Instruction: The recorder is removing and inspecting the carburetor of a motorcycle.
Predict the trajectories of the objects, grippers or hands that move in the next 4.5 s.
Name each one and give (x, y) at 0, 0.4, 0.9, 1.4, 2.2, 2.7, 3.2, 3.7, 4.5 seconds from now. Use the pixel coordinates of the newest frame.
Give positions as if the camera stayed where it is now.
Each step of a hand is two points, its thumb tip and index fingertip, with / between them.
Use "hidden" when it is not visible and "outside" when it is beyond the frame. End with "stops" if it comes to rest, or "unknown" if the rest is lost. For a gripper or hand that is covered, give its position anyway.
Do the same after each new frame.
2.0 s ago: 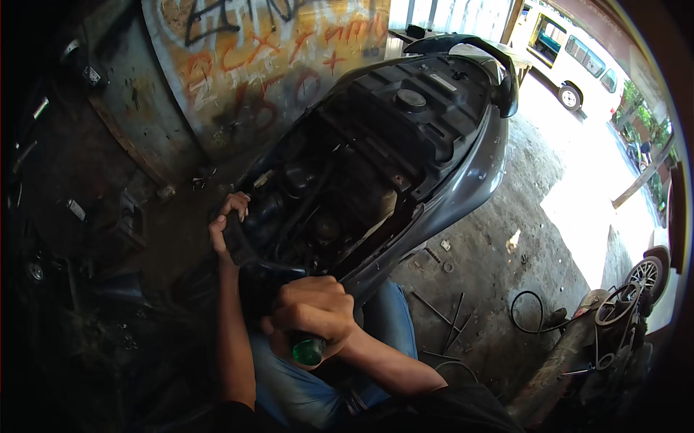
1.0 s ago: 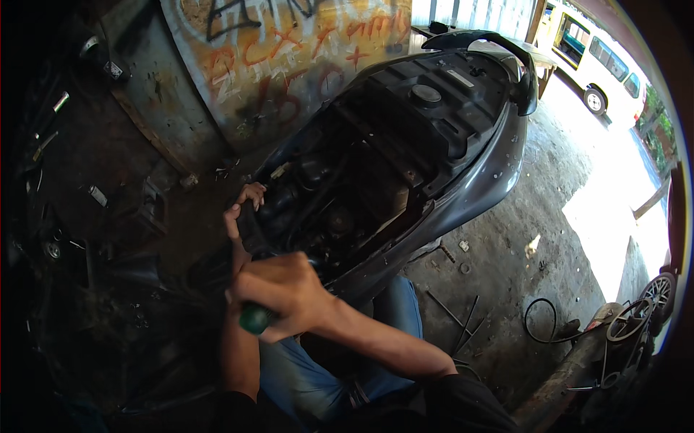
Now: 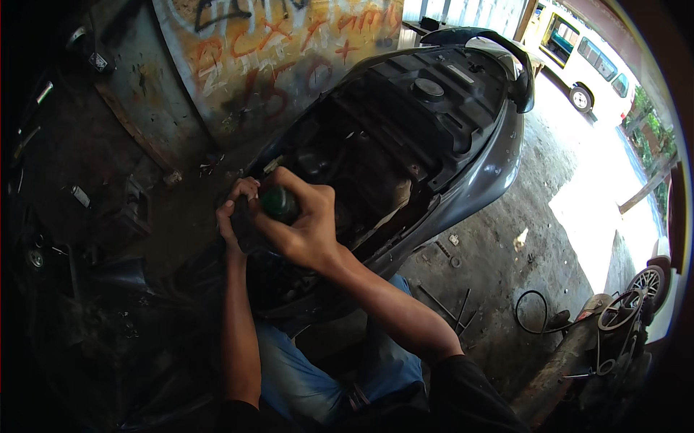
green-handled screwdriver: (282, 208) (238, 255) (611, 167) (488, 312) (434, 353) stops
left hand: (226, 200)/(246, 202) (220, 212)/(240, 212) (230, 202)/(248, 203) (239, 196)/(242, 186) (317, 218)/(313, 207) (314, 206)/(312, 198) (320, 205)/(309, 198) (320, 204)/(309, 197) (309, 204)/(300, 204)
right hand: (255, 205)/(266, 200) (212, 268)/(209, 246) (477, 125)/(473, 114) (485, 300)/(488, 299) (424, 242)/(416, 232) (346, 238)/(342, 200) (343, 233)/(327, 195) (339, 237)/(329, 201) (331, 235)/(320, 201)

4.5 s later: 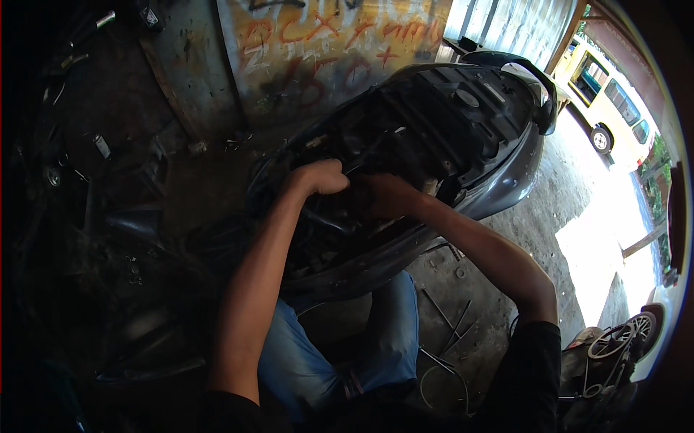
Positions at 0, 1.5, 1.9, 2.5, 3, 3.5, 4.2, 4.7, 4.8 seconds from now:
carburetor: (359, 198) (364, 202) (360, 196) (348, 193) (349, 199) (361, 197) (371, 202) stops
left hand: (341, 185)/(332, 185) (365, 179)/(350, 175) (339, 199)/(333, 191) (340, 194)/(331, 184) (341, 193)/(330, 195) (345, 201)/(335, 188) (357, 195)/(354, 181) (352, 205)/(354, 189) (352, 207)/(350, 192)
right hand: (359, 216)/(352, 184) (369, 218)/(367, 189) (367, 218)/(362, 199) (362, 212)/(358, 197) (371, 213)/(357, 196) (372, 223)/(357, 193) (376, 220)/(364, 194) (380, 213)/(364, 191) (379, 213)/(364, 191)

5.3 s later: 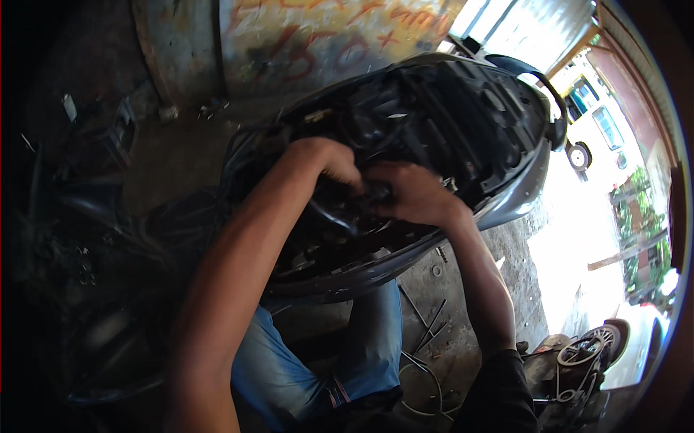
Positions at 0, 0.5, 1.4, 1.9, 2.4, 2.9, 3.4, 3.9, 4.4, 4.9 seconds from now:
carburetor: (375, 194) (358, 186) (354, 164) (367, 167) (367, 169) (369, 159) (368, 154) (363, 164) stops
left hand: (356, 196)/(339, 182) (328, 178)/(329, 170) (329, 164)/(327, 158) (353, 154)/(353, 122) (347, 177)/(362, 137) (323, 152)/(341, 134) (335, 146)/(348, 121) (325, 156)/(350, 136) (319, 155)/(340, 134) (321, 142)/(336, 124)
right hand: (380, 209)/(370, 182) (371, 206)/(359, 173) (370, 202)/(363, 164) (372, 197)/(372, 154) (373, 189)/(379, 164) (392, 168)/(399, 140) (383, 196)/(399, 119) (380, 215)/(386, 146) (377, 214)/(387, 145) (380, 204)/(384, 150)

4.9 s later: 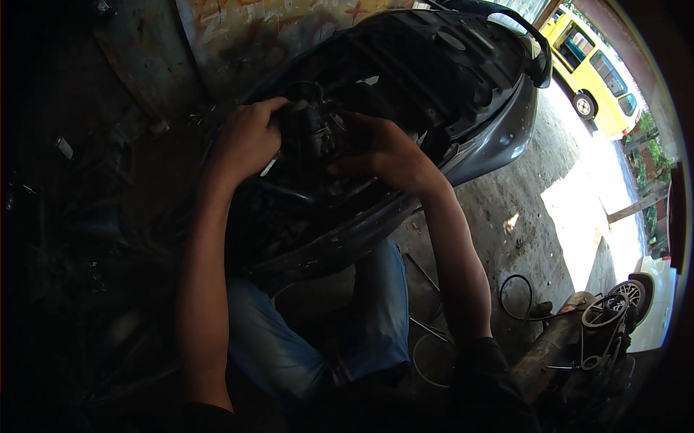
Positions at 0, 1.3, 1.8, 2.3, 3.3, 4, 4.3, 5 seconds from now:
carburetor: (312, 133) (312, 136) (311, 136) (320, 143) (324, 135) (321, 143) (324, 143) (320, 160)
left hand: (272, 123)/(286, 102) (270, 125)/(289, 104) (270, 126)/(289, 106) (288, 126)/(296, 116) (304, 219)/(300, 228) (308, 204)/(314, 207) (284, 209)/(278, 215) (264, 229)/(262, 226)
right hand: (336, 170)/(338, 116) (370, 122)/(345, 109) (366, 125)/(339, 111) (319, 180)/(332, 125) (341, 163)/(348, 116) (336, 171)/(341, 121) (335, 172)/(342, 120) (326, 191)/(333, 142)

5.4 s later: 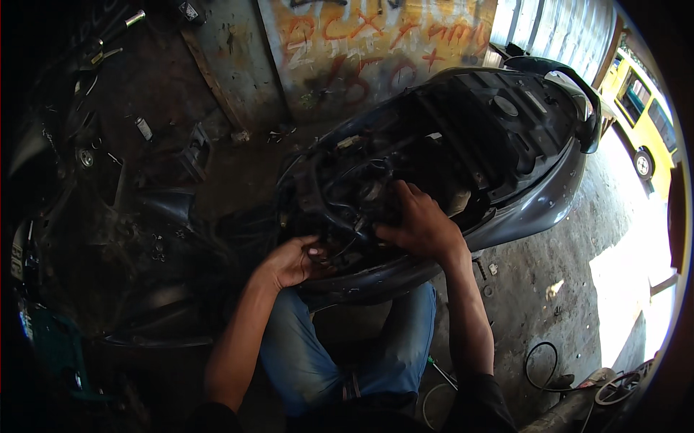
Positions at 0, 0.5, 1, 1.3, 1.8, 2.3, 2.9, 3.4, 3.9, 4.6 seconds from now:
carburetor: (380, 202) (388, 192) (393, 166) (389, 171) (385, 168) (386, 164) (377, 140) (370, 144) (374, 150) (360, 126)
left hand: (316, 236)/(329, 246) (287, 220)/(298, 211) (392, 192)/(370, 153) (399, 193)/(374, 168) (399, 171)/(376, 155) (368, 144)/(369, 145) (383, 149)/(373, 131) (381, 150)/(353, 132) (388, 152)/(359, 139) (361, 117)/(358, 126)
right hand: (382, 229)/(396, 187) (388, 219)/(402, 174) (412, 179)/(408, 147) (408, 187)/(405, 154) (387, 199)/(396, 158) (393, 192)/(402, 189) (390, 161)/(392, 158) (384, 164)/(388, 168) (381, 174)/(384, 177) (354, 187)/(359, 196)

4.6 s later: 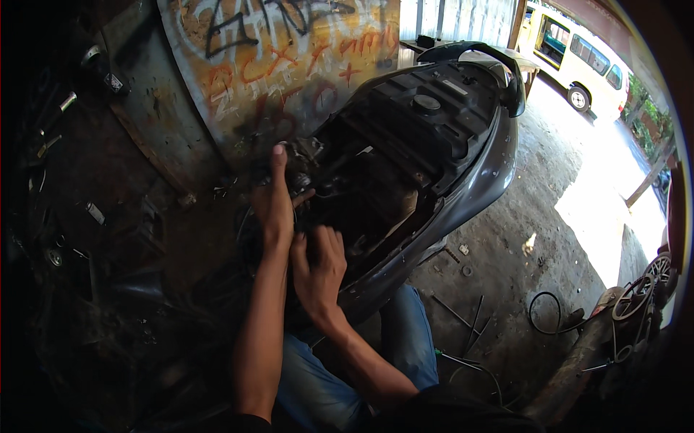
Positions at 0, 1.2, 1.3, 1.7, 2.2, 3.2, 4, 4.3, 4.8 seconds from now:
carburetor: (297, 165) (327, 148) (325, 146) (375, 178) (437, 286) (413, 318) (429, 309) (427, 305) (423, 306)
left hand: (296, 156)/(295, 164) (323, 127)/(319, 132) (321, 125)/(319, 131) (363, 142)/(357, 150) (440, 306)/(403, 276) (281, 281)/(278, 272) (297, 244)/(306, 242) (296, 249)/(306, 243) (313, 257)/(305, 245)
right hand: (307, 223)/(315, 230) (329, 240)/(329, 235) (336, 239)/(335, 234) (387, 223)/(417, 140) (421, 311)/(465, 252) (409, 337)/(427, 301) (426, 324)/(440, 291) (424, 323)/(435, 290) (420, 323)/(432, 291)

